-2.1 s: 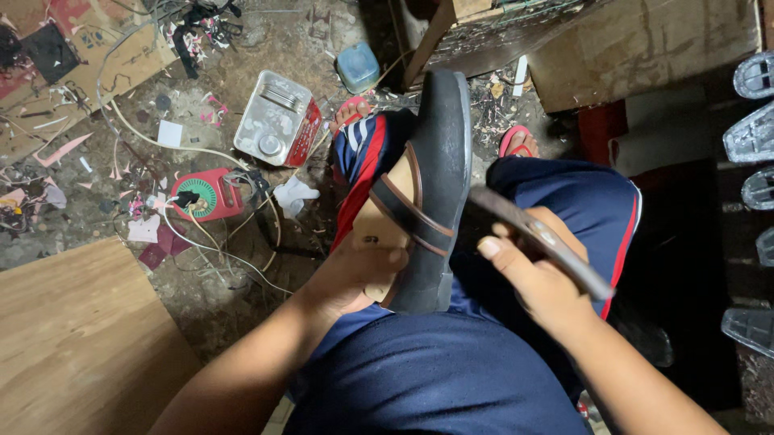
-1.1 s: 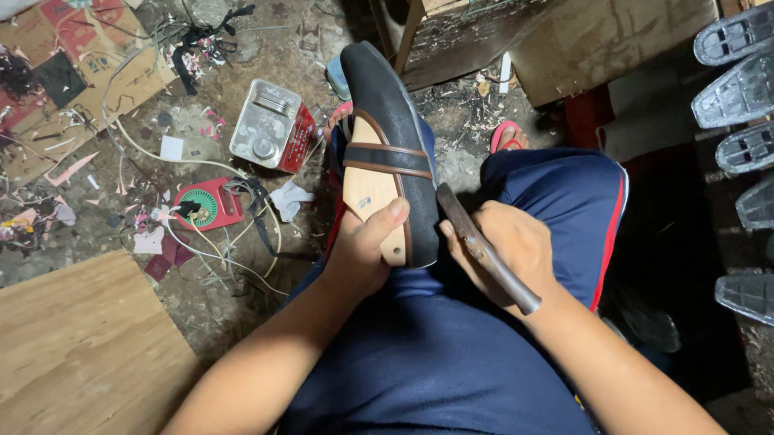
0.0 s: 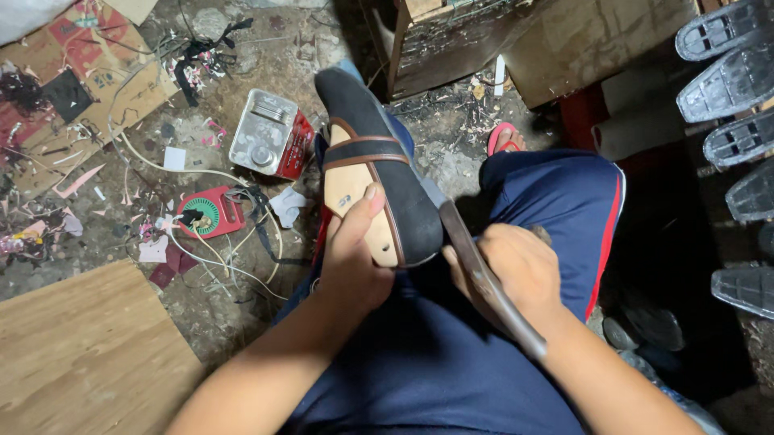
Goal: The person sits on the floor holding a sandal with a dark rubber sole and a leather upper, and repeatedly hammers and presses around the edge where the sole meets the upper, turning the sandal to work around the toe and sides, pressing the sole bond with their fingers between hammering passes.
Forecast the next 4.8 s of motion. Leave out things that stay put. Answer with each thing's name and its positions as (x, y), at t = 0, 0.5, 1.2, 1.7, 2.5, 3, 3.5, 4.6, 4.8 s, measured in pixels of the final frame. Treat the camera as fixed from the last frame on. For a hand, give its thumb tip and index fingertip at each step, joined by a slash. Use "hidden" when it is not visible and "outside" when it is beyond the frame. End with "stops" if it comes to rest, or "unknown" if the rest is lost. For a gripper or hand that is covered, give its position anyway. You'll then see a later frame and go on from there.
black leather shoe on wooden last: (375, 169) (394, 198) (396, 199) (395, 200) (400, 201) (397, 200) (419, 173) (407, 223) (403, 219)
cobbler's hammer: (487, 284) (524, 344) (498, 295) (535, 337) (509, 277) (506, 282) (562, 281) (535, 329) (555, 360)
left hand: (372, 193)/(387, 167) (380, 217)/(405, 196) (396, 223)/(411, 201) (387, 222)/(406, 198) (398, 229)/(417, 210) (395, 224)/(413, 201) (400, 203)/(439, 183) (386, 225)/(421, 208) (373, 228)/(412, 213)
right hand: (449, 253)/(475, 260) (480, 300)/(508, 314) (453, 274)/(482, 279) (483, 309)/(514, 322) (464, 264)/(497, 282) (461, 266)/(492, 283) (506, 276)/(531, 254) (482, 297)/(501, 298) (491, 325)/(510, 318)

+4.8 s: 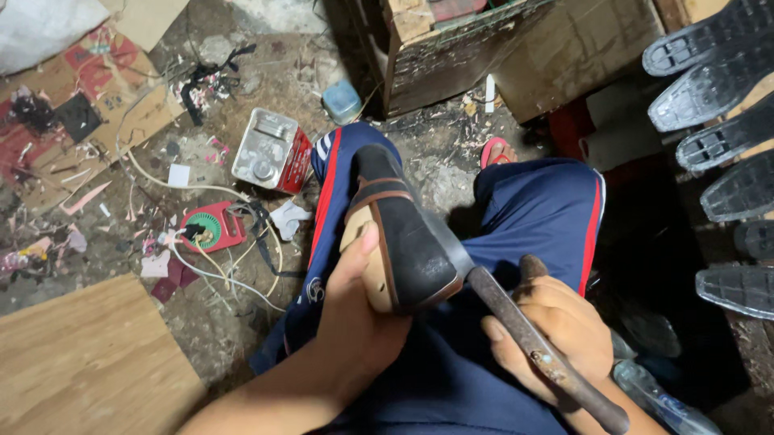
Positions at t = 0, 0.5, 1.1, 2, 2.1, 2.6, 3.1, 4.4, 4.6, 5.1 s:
black leather shoe on wooden last: (397, 224) (395, 223) (397, 224) (444, 233) (443, 237) (452, 244) (455, 244) (422, 228) (385, 213) (385, 210)
cobbler's hammer: (542, 353) (511, 354) (515, 287) (587, 291) (567, 291) (564, 336) (591, 341) (600, 348) (519, 319) (477, 283)
left hand: (369, 232)/(405, 219) (368, 230)/(399, 215) (368, 228)/(399, 209) (367, 149)/(398, 138) (405, 141)/(404, 151) (445, 156)/(432, 182) (444, 158)/(432, 184) (426, 143)/(412, 145) (409, 124)/(390, 118) (411, 125)/(387, 119)
right hand: (482, 323)/(499, 315) (466, 309)/(494, 316) (459, 273)/(474, 268) (533, 298)/(546, 276) (530, 295)/(539, 279) (520, 308)/(545, 315) (542, 318)/(565, 331) (550, 330)/(566, 328) (470, 303)/(490, 299) (433, 272)/(461, 273)

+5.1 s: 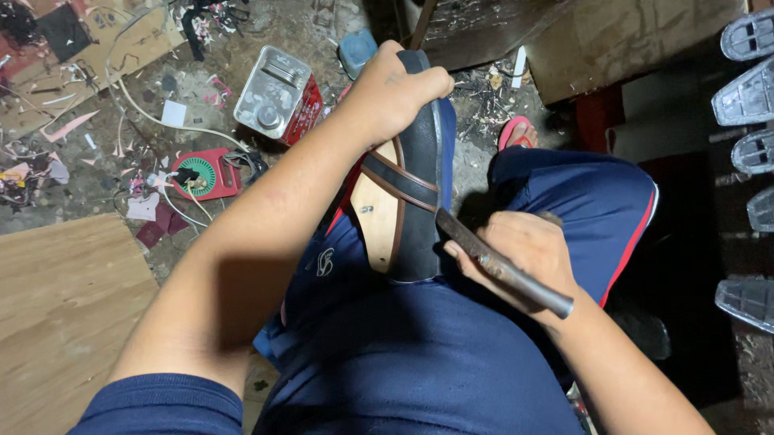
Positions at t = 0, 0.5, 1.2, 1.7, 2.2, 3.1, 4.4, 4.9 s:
black leather shoe on wooden last: (402, 175) (407, 176) (408, 178) (410, 173) (406, 174) (414, 195) (424, 204) (422, 201)
cobbler's hammer: (498, 266) (509, 269) (492, 282) (518, 274) (482, 266) (487, 250) (490, 208) (528, 254)
left hand: (447, 81)/(418, 72) (449, 82)/(410, 71) (446, 83)/(399, 70) (440, 76)/(395, 65) (431, 73)/(411, 74) (444, 101)/(411, 92) (443, 113)/(410, 104) (436, 112)/(413, 129)
right hand: (450, 248)/(481, 253) (454, 261)/(486, 268) (455, 269)/(481, 267) (470, 272)/(490, 275) (463, 279)/(487, 258) (448, 222)/(479, 231) (452, 189)/(486, 204) (483, 238)/(514, 255)

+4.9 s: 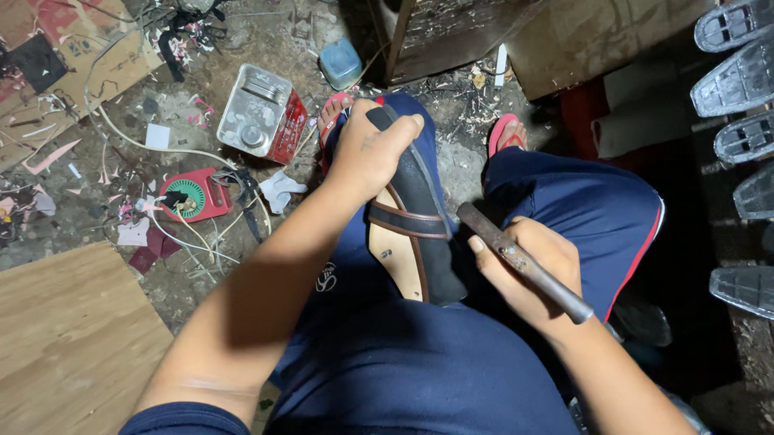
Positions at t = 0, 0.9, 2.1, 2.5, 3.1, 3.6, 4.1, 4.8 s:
black leather shoe on wooden last: (411, 211) (407, 211) (411, 212) (401, 198) (398, 198) (393, 189) (404, 194) (404, 212)
cobbler's hammer: (520, 260) (499, 267) (522, 219) (502, 198) (503, 225) (507, 181) (508, 91) (542, 237)
left hand: (417, 123)/(397, 140) (411, 120)/(394, 123) (414, 124)/(393, 121) (422, 109)/(404, 95) (402, 86)/(409, 91) (403, 82)/(407, 83) (405, 78)/(415, 91) (388, 86)/(405, 118)
right hand: (474, 246)/(506, 261) (456, 246)/(483, 256) (489, 235)/(496, 231) (447, 219)/(479, 213) (446, 228)/(475, 219) (452, 192)/(483, 181) (441, 127)/(458, 128) (496, 244)/(522, 197)

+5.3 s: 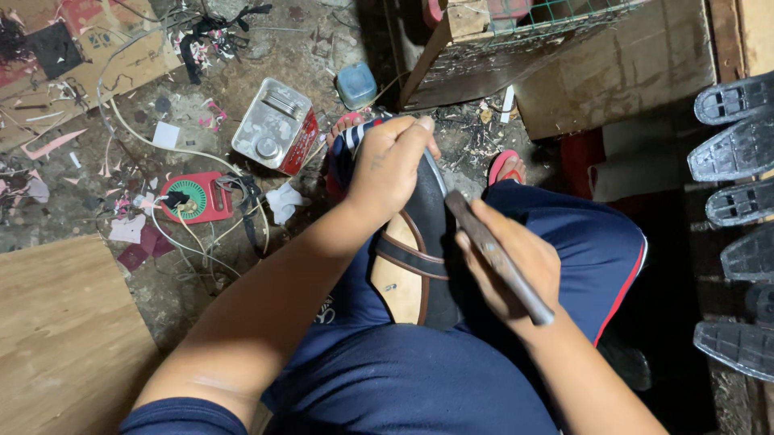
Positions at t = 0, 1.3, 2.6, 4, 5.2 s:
black leather shoe on wooden last: (416, 239) (416, 238) (428, 248) (512, 275) (517, 274)
cobbler's hammer: (496, 256) (474, 209) (538, 220) (606, 374) (591, 402)
left hand: (425, 123)/(433, 153) (421, 125)/(431, 157) (410, 133)/(441, 178) (539, 303)/(559, 251) (551, 304)/(554, 254)
right hand: (461, 237)/(475, 202) (444, 209)/(465, 184) (505, 216)/(506, 205) (553, 333)/(571, 345) (540, 339)/(567, 354)

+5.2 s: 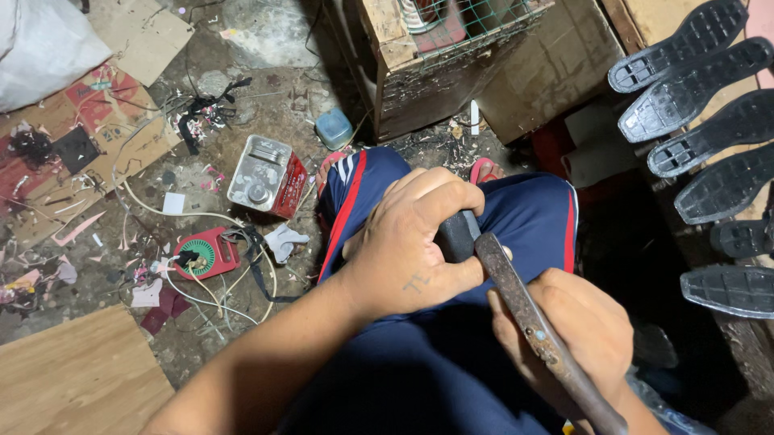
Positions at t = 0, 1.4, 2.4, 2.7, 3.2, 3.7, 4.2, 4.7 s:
black leather shoe on wooden last: (453, 238) (437, 267) (456, 260) stops
cobbler's hammer: (542, 338) (567, 270) (612, 326) (684, 347) (593, 369) (582, 370) (579, 365) (579, 364)
left hand: (490, 259)/(477, 213) (460, 295)/(459, 240) (475, 308)/(493, 249) (474, 308)/(490, 250) (512, 338)/(540, 295) (521, 326)/(532, 298) stops
right hand: (491, 294)/(514, 300) (505, 288)/(529, 271) (582, 328)/(576, 316) (624, 359)/(628, 308) (556, 354)/(563, 345) (540, 344)/(558, 349) (543, 340)/(569, 344) (565, 351)/(577, 348)

